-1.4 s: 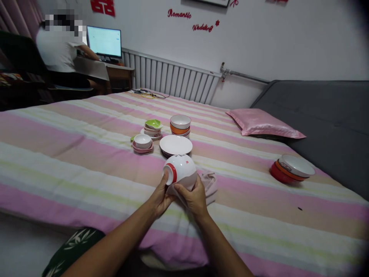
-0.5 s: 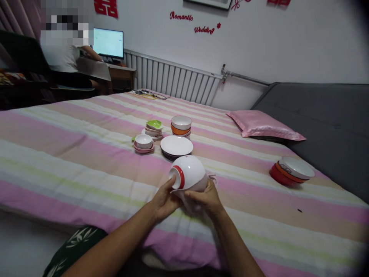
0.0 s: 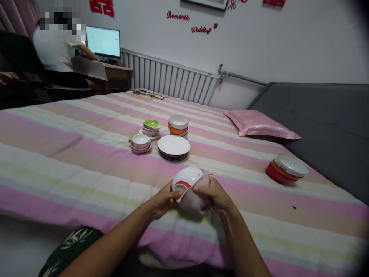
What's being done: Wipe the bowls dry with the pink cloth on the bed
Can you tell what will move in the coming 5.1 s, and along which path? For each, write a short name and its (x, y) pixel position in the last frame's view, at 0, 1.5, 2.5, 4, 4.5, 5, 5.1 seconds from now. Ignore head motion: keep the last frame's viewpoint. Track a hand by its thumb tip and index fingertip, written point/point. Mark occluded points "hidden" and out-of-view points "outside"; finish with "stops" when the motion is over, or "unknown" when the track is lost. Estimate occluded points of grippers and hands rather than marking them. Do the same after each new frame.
white bowl with red foot and floral print: (189, 182) (191, 170) (259, 144) (258, 151) stops
white bowl with red foot and floral print: (178, 122) (178, 122) (178, 122) (178, 122) (177, 119) (203, 107) (217, 124)
pink cloth: (195, 199) (199, 188) (244, 165) (217, 158) (219, 156) (222, 154) (222, 154)
left hand: (185, 192)/(187, 179) (177, 174)/(189, 178) (225, 151)/(221, 151) (191, 135)/(189, 129) (186, 125)/(182, 124) (210, 114)/(208, 116) (221, 124)/(219, 128)
right hand: (194, 189)/(191, 176) (193, 193)/(192, 193) (250, 148)/(253, 146) (204, 150)/(202, 150) unknown

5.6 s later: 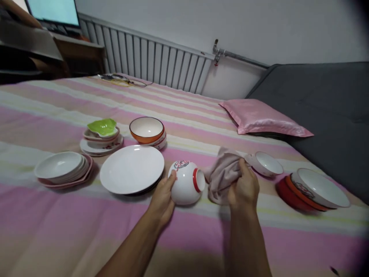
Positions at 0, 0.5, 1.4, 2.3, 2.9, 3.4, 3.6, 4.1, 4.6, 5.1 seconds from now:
white bowl with red foot and floral print: (186, 182) (188, 191) (191, 195) (187, 184) (190, 179) (190, 179) (186, 182) (185, 180) (183, 180) (186, 179)
pink cloth: (223, 175) (203, 183) (201, 179) (206, 185) stops
left hand: (177, 166)/(183, 166) (189, 178)/(195, 175) (200, 191)/(203, 185) (186, 176)/(191, 174) (191, 191)/(188, 182) (193, 184)/(193, 182) (188, 177)/(190, 174) (185, 173)/(187, 172) (182, 172)/(185, 167) (190, 182)/(188, 176)
right hand: (240, 158)/(236, 163) (183, 176)/(177, 166) (191, 172)/(183, 166) (195, 164)/(186, 157) (201, 159)/(194, 153) unknown

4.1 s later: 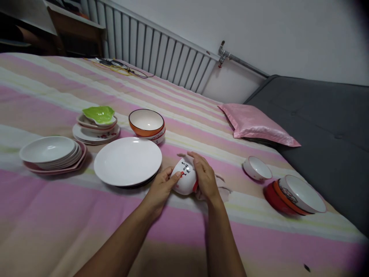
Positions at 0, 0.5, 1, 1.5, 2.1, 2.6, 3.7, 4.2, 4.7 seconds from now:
left hand: (185, 170)/(186, 169) (182, 169)/(184, 165) (189, 180)/(186, 174) (190, 179)/(192, 179) (183, 169)/(185, 166) (180, 166)/(183, 166) (191, 198)/(189, 183) (194, 197)/(195, 190) (188, 178)/(187, 173)
right hand: (196, 159)/(186, 153) (189, 164)/(182, 158) (194, 162)/(189, 154) (202, 158)/(195, 153) (181, 168)/(177, 160) (197, 159)/(189, 152) unknown

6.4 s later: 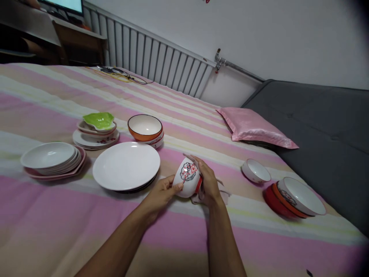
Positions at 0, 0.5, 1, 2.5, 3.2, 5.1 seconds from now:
white bowl with red foot and floral print: (187, 178) (179, 184) (181, 178) (182, 181) (180, 181) (181, 176)
left hand: (189, 184)/(192, 178) (180, 173)/(184, 169) (180, 171)/(185, 169) (185, 178)/(188, 173) (178, 173)/(183, 170) (176, 170)/(179, 170)
right hand: (199, 162)/(191, 156) (181, 172)/(174, 166) (194, 162)/(186, 157) (183, 170)/(176, 164) (183, 173)/(177, 162) (214, 167)/(215, 172)

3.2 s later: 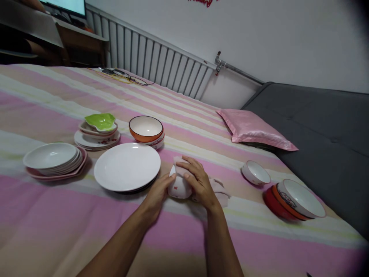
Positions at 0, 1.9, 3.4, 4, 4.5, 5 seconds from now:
white bowl with red foot and floral print: (180, 182) (181, 177) (181, 177) (181, 177) (180, 173) (181, 173)
pink cloth: (206, 186) (207, 183) hidden (223, 173) (195, 194) (192, 197)
right hand: (184, 174)/(177, 164) (214, 169)/(215, 173) unknown

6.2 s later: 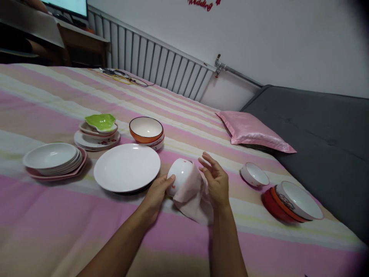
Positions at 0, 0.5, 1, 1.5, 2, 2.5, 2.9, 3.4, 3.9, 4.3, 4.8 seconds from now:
white bowl with red foot and floral print: (181, 176) (181, 176) (186, 180) (182, 176) (183, 182) (185, 187) (177, 186) (184, 188) (190, 187) (190, 186) (178, 188)
pink cloth: (195, 196) (196, 198) (197, 197) (191, 192) (190, 194) (196, 194) (196, 190) (200, 196) (205, 194) (204, 194) (199, 191)
left hand: (179, 175)/(182, 178) (179, 175)/(180, 182) (188, 182)/(191, 185) (185, 180)/(188, 175) (181, 177)/(182, 169) (191, 188)/(196, 187) (183, 179)/(189, 176) (188, 183)/(193, 182) (181, 207)/(185, 205) (192, 203)/(194, 202) (188, 184)/(188, 179)
right hand: (203, 166)/(204, 156) (197, 172)/(200, 186) (203, 169)/(200, 176) (195, 171)/(197, 164) (177, 175)/(175, 163) (186, 173)/(188, 161) (177, 174)/(172, 166) (191, 167)/(184, 163) (203, 165)/(192, 165) (199, 166)/(191, 160) (182, 172)/(175, 164)

